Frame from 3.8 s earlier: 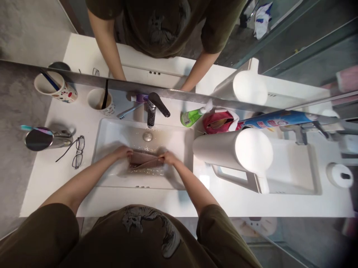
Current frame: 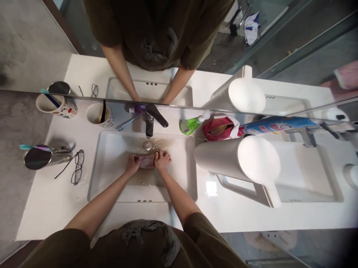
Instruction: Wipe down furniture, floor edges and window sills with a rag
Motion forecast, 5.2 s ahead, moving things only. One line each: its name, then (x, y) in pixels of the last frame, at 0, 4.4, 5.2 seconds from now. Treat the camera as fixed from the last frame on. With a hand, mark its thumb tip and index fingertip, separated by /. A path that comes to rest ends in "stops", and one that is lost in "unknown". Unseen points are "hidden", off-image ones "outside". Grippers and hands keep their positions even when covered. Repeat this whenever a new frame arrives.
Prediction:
mauve waffle-weave rag: (147, 160) (149, 167) outside
left hand: (141, 156)/(142, 153) (146, 159)/(145, 162) (33, 267)/outside
right hand: (154, 154)/(156, 152) (149, 173)/(151, 163) outside

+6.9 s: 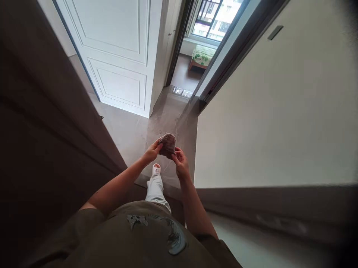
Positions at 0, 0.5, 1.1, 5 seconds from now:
mauve waffle-weave rag: (167, 145) (140, 97) (93, 81) hidden
left hand: (163, 143)/(165, 137) (135, 91)/(134, 90) (83, 79)/(81, 79) unknown
right hand: (171, 154)/(173, 155) (140, 96)/(141, 99) (102, 77)/(105, 80) unknown

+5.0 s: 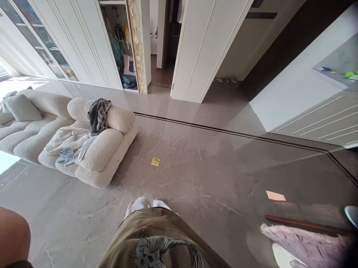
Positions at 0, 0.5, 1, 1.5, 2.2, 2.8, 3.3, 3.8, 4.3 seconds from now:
mauve waffle-weave rag: hidden hidden (186, 45) (170, 48) (166, 48) (158, 42) (142, 45) (127, 45) (133, 41)

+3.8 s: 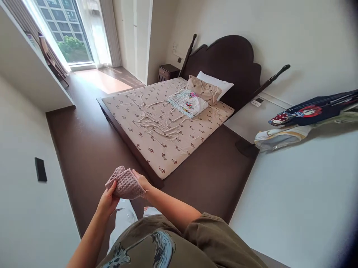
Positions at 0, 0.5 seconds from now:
mauve waffle-weave rag: (126, 184) (183, 160)
left hand: (119, 183)/(120, 178) (186, 147)/(188, 154)

